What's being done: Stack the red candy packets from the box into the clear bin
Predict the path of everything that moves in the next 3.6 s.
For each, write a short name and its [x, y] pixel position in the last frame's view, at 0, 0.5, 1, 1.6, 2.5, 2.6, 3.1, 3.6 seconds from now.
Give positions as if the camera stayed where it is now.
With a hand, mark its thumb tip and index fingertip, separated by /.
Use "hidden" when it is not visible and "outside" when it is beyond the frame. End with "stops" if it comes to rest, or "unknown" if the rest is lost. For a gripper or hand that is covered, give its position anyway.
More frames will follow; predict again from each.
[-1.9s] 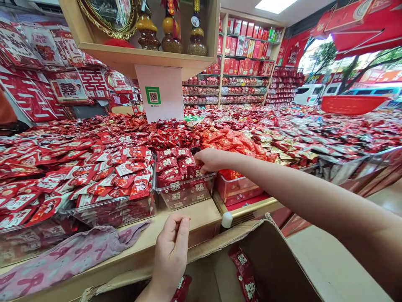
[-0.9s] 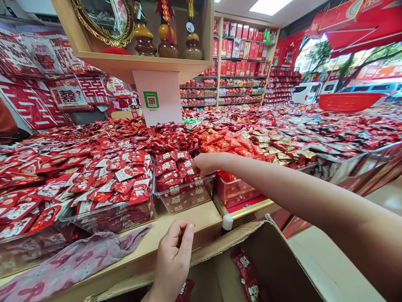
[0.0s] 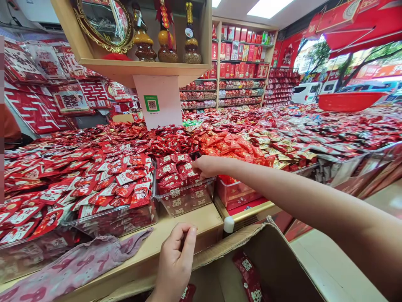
red candy packet: hidden hidden [195, 168] [186, 226] [187, 226] [185, 219] [196, 157] hidden
left hand: [197, 230]/[198, 236] [197, 230]/[198, 237] [198, 230]/[198, 237] [188, 224]/[190, 216] [174, 219]/[184, 213] [169, 219]/[180, 213] [182, 224]/[187, 221] [189, 228]/[196, 229]
right hand: [203, 178]/[198, 175] [202, 174]/[196, 175] [203, 170]/[197, 174] [195, 214]/[190, 215] [191, 222]/[199, 223] [192, 206]/[199, 210] [199, 150]/[198, 147] [195, 152]/[195, 151]

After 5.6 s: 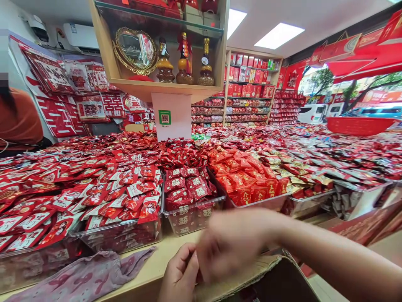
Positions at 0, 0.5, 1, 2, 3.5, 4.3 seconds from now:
red candy packet: hidden hidden hidden [199, 255] [207, 257] [209, 178]
left hand: [204, 250]/[207, 253] [206, 250]/[206, 251] [180, 236]/[198, 241] [187, 238]/[197, 238] [218, 260]/[196, 231] [182, 202]/[186, 206]

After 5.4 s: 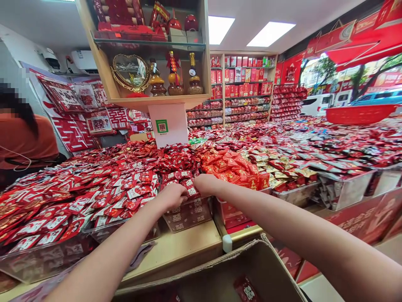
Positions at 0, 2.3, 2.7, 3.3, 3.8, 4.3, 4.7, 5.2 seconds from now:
red candy packet: hidden [194, 301] [186, 237] [190, 253] [186, 235] [182, 238] [185, 211] [171, 230]
right hand: [200, 191]/[197, 189] outside/[191, 298] [186, 217]/[190, 228] [185, 224]/[195, 235] [200, 201]/[196, 214] [182, 234]/[182, 231] [186, 212]/[189, 209] [173, 217]/[171, 216]

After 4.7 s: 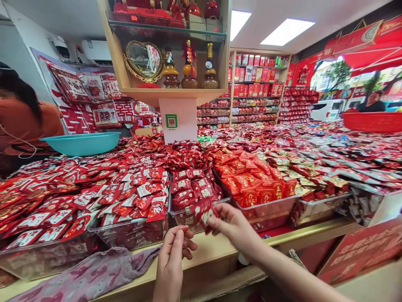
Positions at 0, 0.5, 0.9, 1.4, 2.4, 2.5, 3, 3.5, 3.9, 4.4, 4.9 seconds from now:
red candy packet: [205, 214] [188, 235] [195, 241] [196, 243] [175, 229] [177, 239] [184, 213] [181, 193] [182, 191] [179, 193] [183, 197]
left hand: [184, 231]/[187, 228] [192, 233]/[193, 230] [200, 238]/[200, 234] [202, 239]/[201, 239] [161, 235]/[175, 228] [166, 234]/[178, 235] [169, 235]/[180, 233] [179, 236]/[188, 235] [181, 237]/[190, 237] [182, 237]/[191, 237] [187, 237]/[193, 239]
right hand: [208, 216]/[209, 212] [193, 221]/[190, 218] [189, 195]/[190, 195] [193, 198]/[192, 198] [189, 214]/[196, 220] [187, 222]/[193, 231] [191, 193]/[200, 206] [187, 184]/[192, 191] [190, 185]/[193, 186] [189, 189]/[190, 189] [210, 170]/[208, 168]

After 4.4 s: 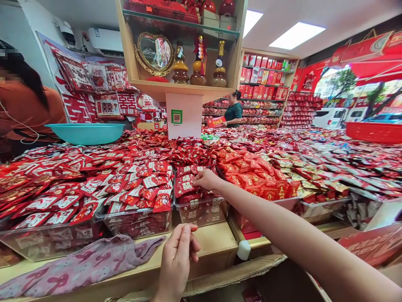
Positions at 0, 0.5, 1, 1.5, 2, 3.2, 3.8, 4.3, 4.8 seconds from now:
left hand: [189, 227]/[196, 229] [194, 227]/[199, 230] [197, 228]/[202, 233] [198, 229]/[202, 234] [197, 229]/[202, 234] [198, 230]/[203, 235] [195, 229]/[200, 232] [196, 228]/[200, 231] [189, 225]/[202, 232]
right hand: [194, 184]/[194, 184] [214, 167]/[213, 165] [209, 170]/[208, 170] [208, 171]/[205, 170] [198, 192]/[196, 192] [198, 192]/[194, 192] [216, 285]/[217, 285] unknown

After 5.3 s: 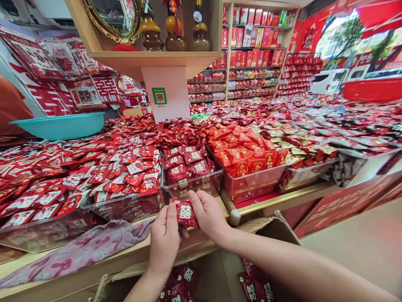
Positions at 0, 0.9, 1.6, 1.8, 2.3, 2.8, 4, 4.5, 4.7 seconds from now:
red candy packet: [185, 213] [189, 213] [185, 211] [195, 222] [191, 163] [186, 158] [190, 157] stops
left hand: [177, 207]/[183, 216] [175, 206]/[184, 205] [197, 214]/[193, 202] [205, 224]/[206, 217] [184, 207]/[192, 213] [194, 216]/[197, 221] stops
right hand: [190, 194]/[196, 209] [188, 221]/[194, 218] [195, 205]/[193, 213] [194, 210]/[192, 200] [194, 162]/[196, 165] [183, 167]/[185, 166] unknown

